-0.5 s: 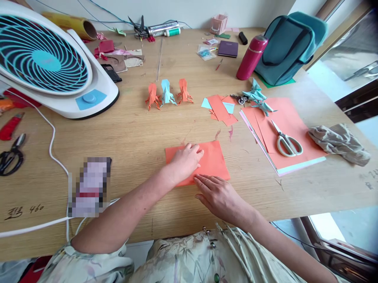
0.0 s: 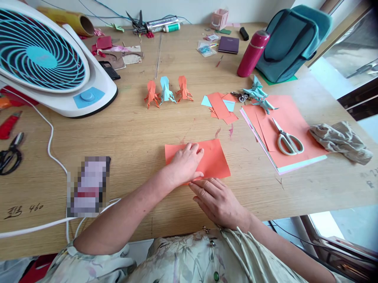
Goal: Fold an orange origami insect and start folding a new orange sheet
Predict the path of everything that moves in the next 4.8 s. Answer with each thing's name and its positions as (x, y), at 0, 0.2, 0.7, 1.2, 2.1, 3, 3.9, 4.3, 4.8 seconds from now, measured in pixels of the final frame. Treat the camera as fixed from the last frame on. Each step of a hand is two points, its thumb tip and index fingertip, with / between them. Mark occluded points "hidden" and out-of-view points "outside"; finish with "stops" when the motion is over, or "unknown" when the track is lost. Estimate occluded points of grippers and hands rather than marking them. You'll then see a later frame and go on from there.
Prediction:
left hand: (201, 173)/(202, 152) (198, 176)/(203, 153) (191, 178)/(203, 152) (191, 181)/(203, 152) (191, 184)/(202, 153) (214, 209)/(205, 174) (198, 216)/(181, 180) (185, 211)/(170, 182) (195, 162)/(192, 145)
right hand: (195, 198)/(188, 189) (196, 197)/(189, 187) (192, 199)/(194, 180) (195, 200)/(197, 179) (208, 165)/(203, 145) (203, 160)/(195, 147) (198, 159)/(195, 148) (199, 159)/(198, 144) (199, 157)/(201, 142)

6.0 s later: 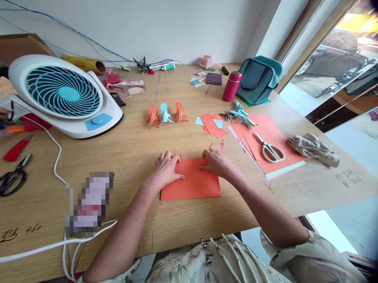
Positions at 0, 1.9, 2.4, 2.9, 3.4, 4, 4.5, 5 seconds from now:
folded orange paper sheet: (190, 178) (185, 178) (188, 173) (188, 167) (193, 162) (191, 172) (191, 166) (189, 175)
left hand: (183, 177)/(179, 162) (170, 164)/(170, 161) (168, 162)/(170, 159) (165, 158)/(166, 159) (174, 164)/(174, 161) (169, 166)/(169, 167) (153, 153)/(161, 149) (172, 165)/(172, 156)
right hand: (201, 169)/(204, 159) outside/(234, 257) (206, 160)/(207, 165) (207, 159)/(205, 160) (212, 158)/(210, 155) (208, 169)/(205, 165) (211, 165)/(206, 161) (219, 152)/(211, 150)

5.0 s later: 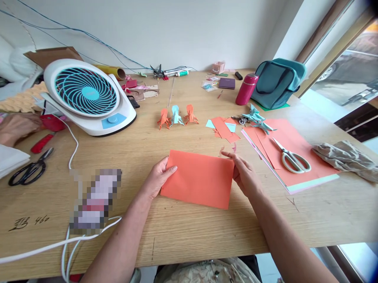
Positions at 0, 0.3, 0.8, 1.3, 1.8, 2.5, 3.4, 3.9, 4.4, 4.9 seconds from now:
folded orange paper sheet: (197, 178) (199, 192) (201, 216) (200, 227) (193, 217) (195, 207) (190, 166) (185, 165) (186, 166) (188, 168)
left hand: (180, 166)/(181, 158) (185, 173)/(188, 164) (186, 181)/(181, 184) (197, 192)/(195, 196) (184, 185)/(183, 189) (175, 175)/(171, 178) (183, 167)/(184, 159) (178, 166)/(179, 157) (179, 166)/(182, 157) (181, 168)/(183, 159)
right hand: (233, 155)/(222, 154) (218, 172)/(215, 179) (212, 189)/(215, 196) (205, 193)/(206, 200) (210, 191)/(212, 197) (222, 185)/(226, 192) (226, 173)/(217, 176) (236, 174)/(242, 160) (272, 207)/(295, 190) (247, 185)/(258, 168)

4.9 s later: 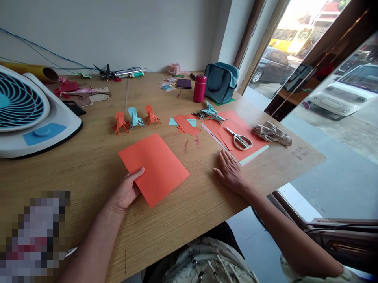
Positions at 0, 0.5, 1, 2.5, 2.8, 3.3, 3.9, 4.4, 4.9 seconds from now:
folded orange paper sheet: (154, 168) (147, 165) (139, 163) (151, 164) (149, 164) (143, 163) (135, 159) (133, 160) (133, 161)
white-handled scissors: (238, 139) (238, 139) (238, 139) (238, 139) (235, 138) (235, 139) (185, 181) (185, 186) (184, 185)
left hand: (146, 170)/(146, 161) (136, 167)/(138, 158) (127, 167)/(131, 159) (146, 169)/(147, 160) (143, 167)/(144, 161) (132, 166)/(137, 160) (123, 165)/(129, 158) (121, 164)/(126, 158) (121, 164)/(125, 158)
right hand: (211, 169)/(217, 153) (216, 176)/(215, 156) (163, 164)/(166, 147) (184, 148)/(182, 152) (233, 140)/(233, 138) (237, 142)/(240, 143) (194, 177)/(178, 198) (193, 179)/(179, 207) (192, 179)/(178, 206)

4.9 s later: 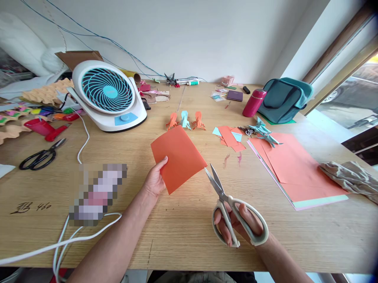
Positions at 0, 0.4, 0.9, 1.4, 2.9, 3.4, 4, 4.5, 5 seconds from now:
folded orange paper sheet: (177, 158) (180, 158) (181, 159) (190, 169) (195, 173) stops
white-handled scissors: (229, 205) (230, 205) (229, 205) (237, 223) (249, 239) (251, 239) (248, 240) (246, 235) (244, 236)
left hand: (169, 157)/(172, 153) (171, 158)/(174, 154) (172, 159)/(175, 155) (182, 166)/(184, 164) (188, 172)/(188, 165) stops
right hand: (239, 202)/(214, 224) (238, 201)/(214, 222) (237, 203)/(213, 220) (246, 217)/(220, 237) (256, 234)/(229, 250) (259, 232)/(236, 257) (256, 235)/(232, 256) (253, 229)/(230, 250) (251, 232)/(229, 253)

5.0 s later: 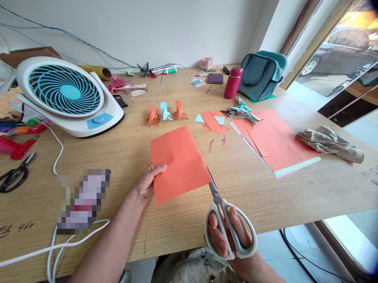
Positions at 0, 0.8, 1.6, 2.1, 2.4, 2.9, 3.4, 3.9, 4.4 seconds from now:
folded orange paper sheet: (179, 163) (182, 167) (181, 169) stops
white-handled scissors: (223, 211) (221, 205) (218, 202) (218, 200) (218, 197) (218, 196) stops
left hand: (169, 166)/(172, 157) (171, 169)/(174, 161) (170, 170)/(173, 162) (172, 172)/(175, 164) stops
right hand: (231, 206)/(212, 228) (230, 199)/(211, 218) (228, 194)/(208, 214) (227, 193)/(208, 213) (225, 190)/(208, 207) (225, 190)/(209, 206) (223, 187)/(206, 202) stops

